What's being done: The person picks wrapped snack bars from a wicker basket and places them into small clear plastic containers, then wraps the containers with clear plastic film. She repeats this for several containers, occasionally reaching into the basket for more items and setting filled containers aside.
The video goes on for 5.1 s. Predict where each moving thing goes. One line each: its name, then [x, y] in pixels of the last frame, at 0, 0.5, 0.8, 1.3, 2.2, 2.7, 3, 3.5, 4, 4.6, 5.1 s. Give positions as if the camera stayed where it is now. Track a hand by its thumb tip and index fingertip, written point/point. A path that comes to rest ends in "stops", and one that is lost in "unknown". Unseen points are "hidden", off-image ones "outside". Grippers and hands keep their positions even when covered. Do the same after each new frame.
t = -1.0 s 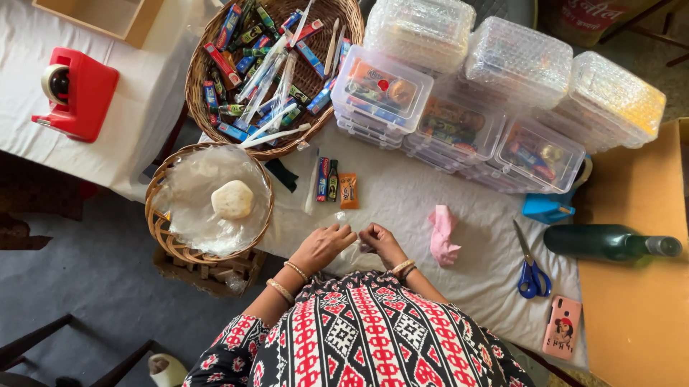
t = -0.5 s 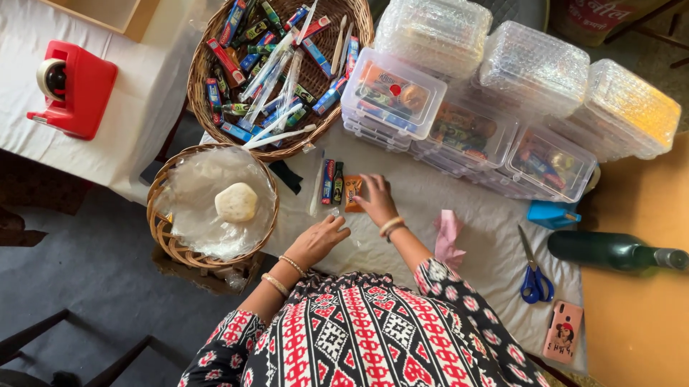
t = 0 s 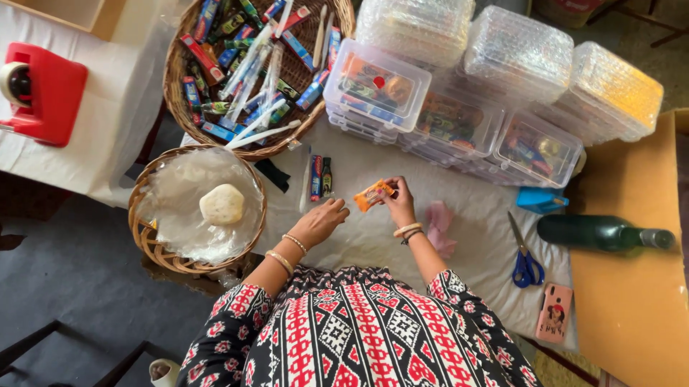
small dark bottle with green label: [327, 177] [327, 177] [320, 192] [368, 202] [352, 225] [333, 222] [335, 222] [327, 231] [336, 232] stops
blue and red toothpaste tube: [315, 177] [315, 177] [315, 177] [315, 177] [315, 177] [315, 177] [315, 177] [315, 177] [314, 181] [364, 235] [390, 231]
small clear plastic bag: [350, 231] [346, 229] [346, 236] [346, 236] [345, 235] [332, 216] [329, 214] [329, 219] [340, 220] [335, 214] [335, 214]
left hand: [342, 220]/[343, 216] [334, 235]/[345, 230] [325, 242]/[333, 235] [341, 223]/[344, 219] [334, 218]/[339, 208] [309, 234]/[310, 218] [304, 234]/[303, 216] [302, 228]/[307, 212] [306, 203]/[311, 190] [333, 233]/[351, 226] [315, 238]/[312, 214]
right hand: [376, 191]/[383, 184] [356, 186]/[357, 169] [316, 188]/[315, 161] [382, 197]/[382, 190] [362, 231]/[363, 220] [351, 225]/[358, 223] [350, 232]/[352, 217] [345, 237]/[334, 224] [359, 238]/[360, 218] [378, 224]/[376, 207] [407, 224]/[407, 223]

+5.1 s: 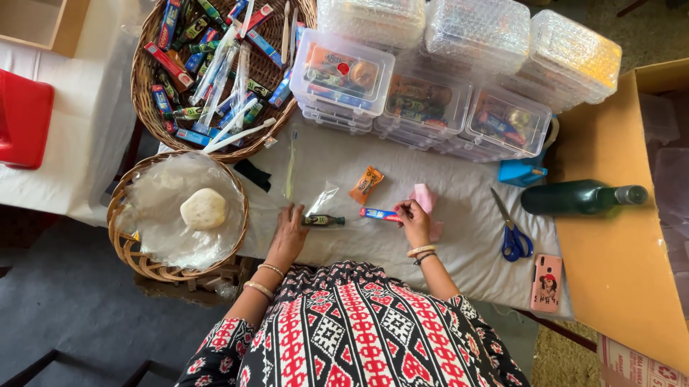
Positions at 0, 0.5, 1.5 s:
blue and red toothpaste tube: [381, 215] [340, 206] [327, 211]
left hand: [306, 229]/[301, 205] [307, 230]/[302, 204] [288, 201]/[301, 180]
right hand: [397, 207]/[397, 206] [359, 200]/[358, 196] [382, 188]/[386, 179]

